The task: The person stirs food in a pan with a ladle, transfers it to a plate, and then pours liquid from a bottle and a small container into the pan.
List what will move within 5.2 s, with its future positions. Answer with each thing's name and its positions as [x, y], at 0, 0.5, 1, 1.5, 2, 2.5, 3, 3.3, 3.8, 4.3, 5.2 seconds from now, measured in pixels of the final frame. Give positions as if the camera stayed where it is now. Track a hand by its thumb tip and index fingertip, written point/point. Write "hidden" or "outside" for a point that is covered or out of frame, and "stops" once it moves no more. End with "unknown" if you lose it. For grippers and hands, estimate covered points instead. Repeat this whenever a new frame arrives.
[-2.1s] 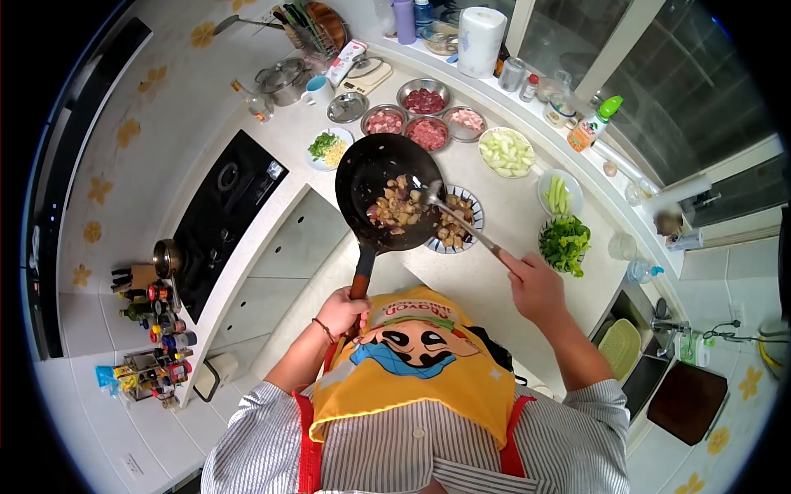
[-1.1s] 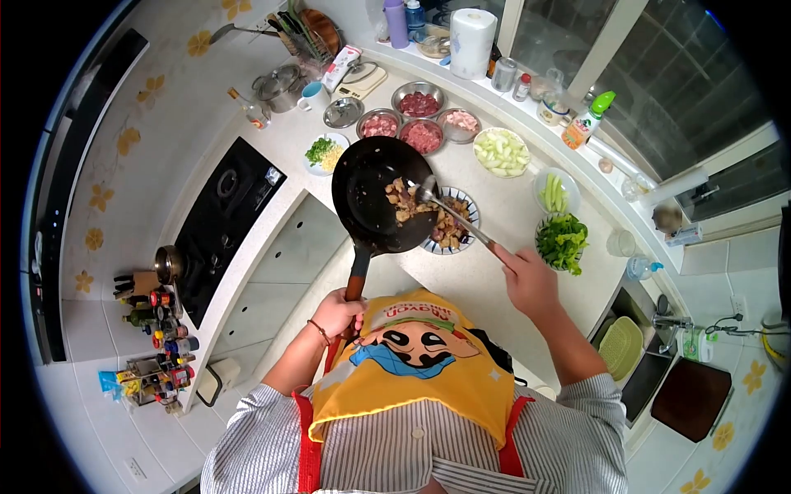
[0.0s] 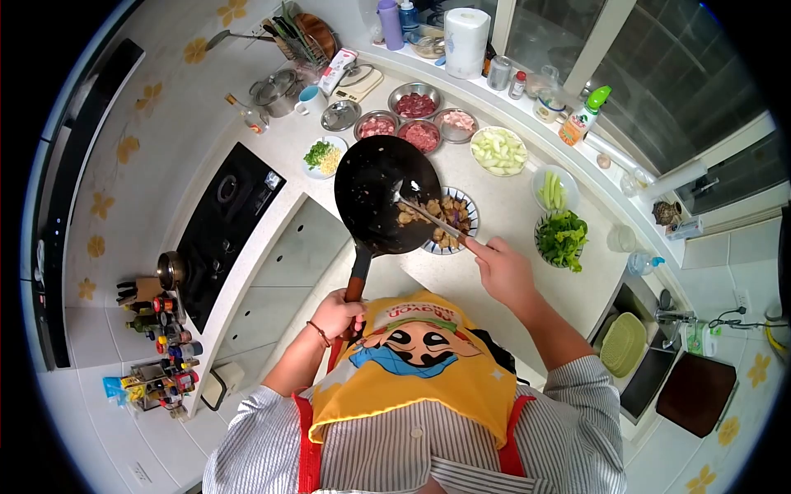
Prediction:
black wok with wooden handle: [387, 195] [376, 197] [375, 197] [378, 197] [380, 191] [384, 189] [383, 186] [391, 183] [390, 180] [387, 177] [386, 176]
steel ladle with wooden handle: [440, 224] [467, 234] [458, 222] [443, 242] [415, 201] [399, 212] [431, 185] [422, 178] [421, 204] [426, 210] [441, 229]
right hand: [485, 259]/[472, 242] [521, 279]/[506, 259] [508, 263]/[492, 244] [494, 275]/[478, 258] [461, 248]/[457, 229] [442, 258]/[437, 241] [468, 231]/[467, 212] [456, 231]/[454, 215] [473, 239]/[469, 222] [487, 249]/[481, 234] [505, 266]/[496, 249]

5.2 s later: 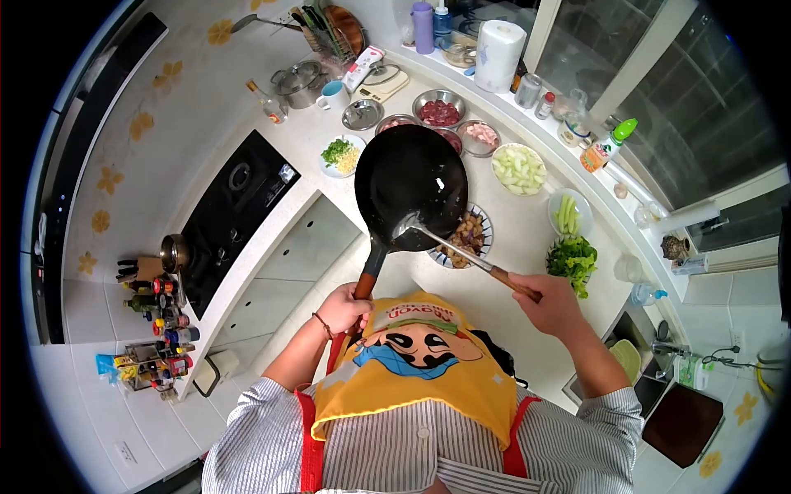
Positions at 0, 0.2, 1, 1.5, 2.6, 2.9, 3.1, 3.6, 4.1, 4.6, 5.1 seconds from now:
black wok with wooden handle: [410, 189] [413, 189] [419, 188] [422, 186] [424, 186] [425, 184] [428, 180] [427, 181] [350, 165] [198, 173] [194, 172]
steel ladle with wooden handle: [462, 252] [481, 251] [492, 226] [483, 223] [487, 234] [492, 251] [494, 254] [478, 257] [455, 209] [259, 167] [211, 155]
left hand: [373, 307]/[369, 304] [376, 304]/[371, 302] [378, 306]/[373, 302] [380, 302]/[374, 299] [376, 302]/[372, 299] [377, 300]/[371, 297] [379, 297]/[372, 294] [381, 296]/[375, 294] [337, 292]/[335, 290] [217, 241]/[219, 240] [212, 214]/[213, 215]
right hand: [521, 295]/[515, 278] [532, 292]/[527, 276] [536, 270]/[530, 255] [526, 268]/[521, 253] [532, 280]/[526, 266] [536, 293]/[532, 276] [535, 296]/[530, 281] [527, 299]/[521, 282] [512, 278]/[512, 264] [293, 220]/[292, 203] [224, 190]/[228, 177]

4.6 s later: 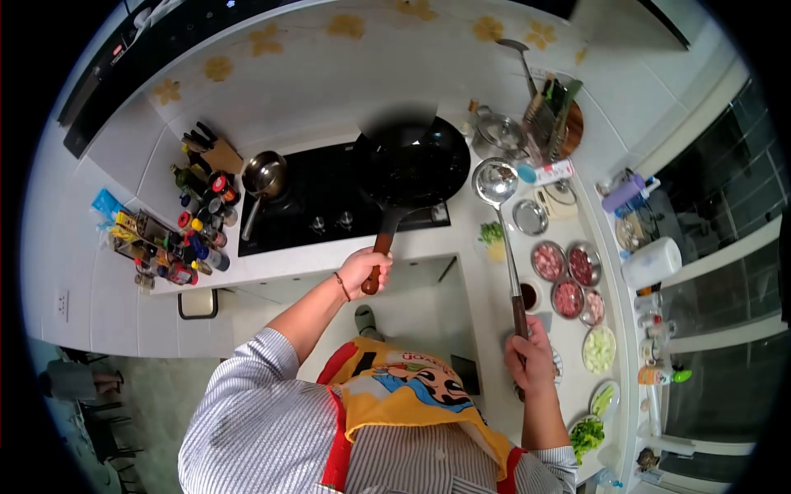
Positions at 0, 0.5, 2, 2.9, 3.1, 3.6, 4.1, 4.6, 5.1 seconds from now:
black wok with wooden handle: [412, 163] [375, 137] [390, 148] [390, 148] [390, 148] [390, 148] [390, 148] [385, 143] [393, 142]
steel ladle with wooden handle: [509, 253] [448, 168] [439, 165] [426, 164] [420, 160] [417, 157] [418, 157] [430, 157] [462, 151]
left hand: [389, 261]/[389, 259] [371, 202]/[371, 204] [349, 218]/[351, 205] [353, 207]/[344, 208] [352, 206]/[342, 210] [349, 210]/[343, 212] [349, 210]/[341, 215] [384, 199]/[392, 215] [383, 169]/[385, 178]
right hand: [513, 337]/[519, 319] [457, 234]/[462, 220] [448, 211]/[456, 200] [433, 209]/[440, 200] [430, 205]/[436, 196] [428, 197]/[434, 189] [432, 197]/[435, 187] [443, 198]/[447, 188] [470, 199]/[475, 190]

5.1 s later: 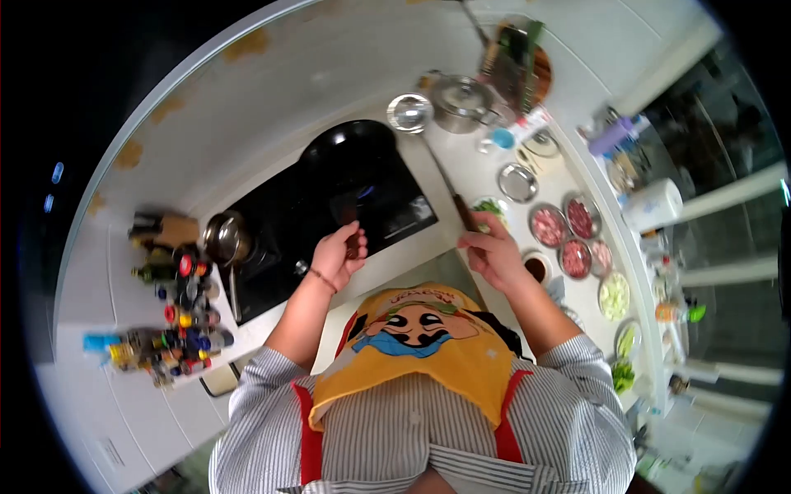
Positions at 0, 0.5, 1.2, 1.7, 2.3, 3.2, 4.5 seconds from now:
steel ladle with wooden handle: [442, 174] [468, 206] [598, 362] [574, 371] [558, 376] hidden hidden
oil bottle with blue top: hidden hidden hidden hidden [187, 408] [155, 391] [254, 341]
clear plastic bottle cap: hidden hidden hidden hidden hidden [165, 379] [251, 341]
left hand: [354, 222]/[360, 232] [387, 258]/[389, 263] [377, 268]/[388, 276] [360, 340]/[367, 339] [289, 399]/[292, 404] [176, 383]/[170, 391] [265, 342]/[242, 328]
right hand: [469, 236]/[471, 219] [478, 267]/[476, 255] [585, 406]/[594, 401] [575, 403]/[580, 398] [552, 387]/[554, 383] [294, 389]/[297, 386] [331, 339]/[312, 306]

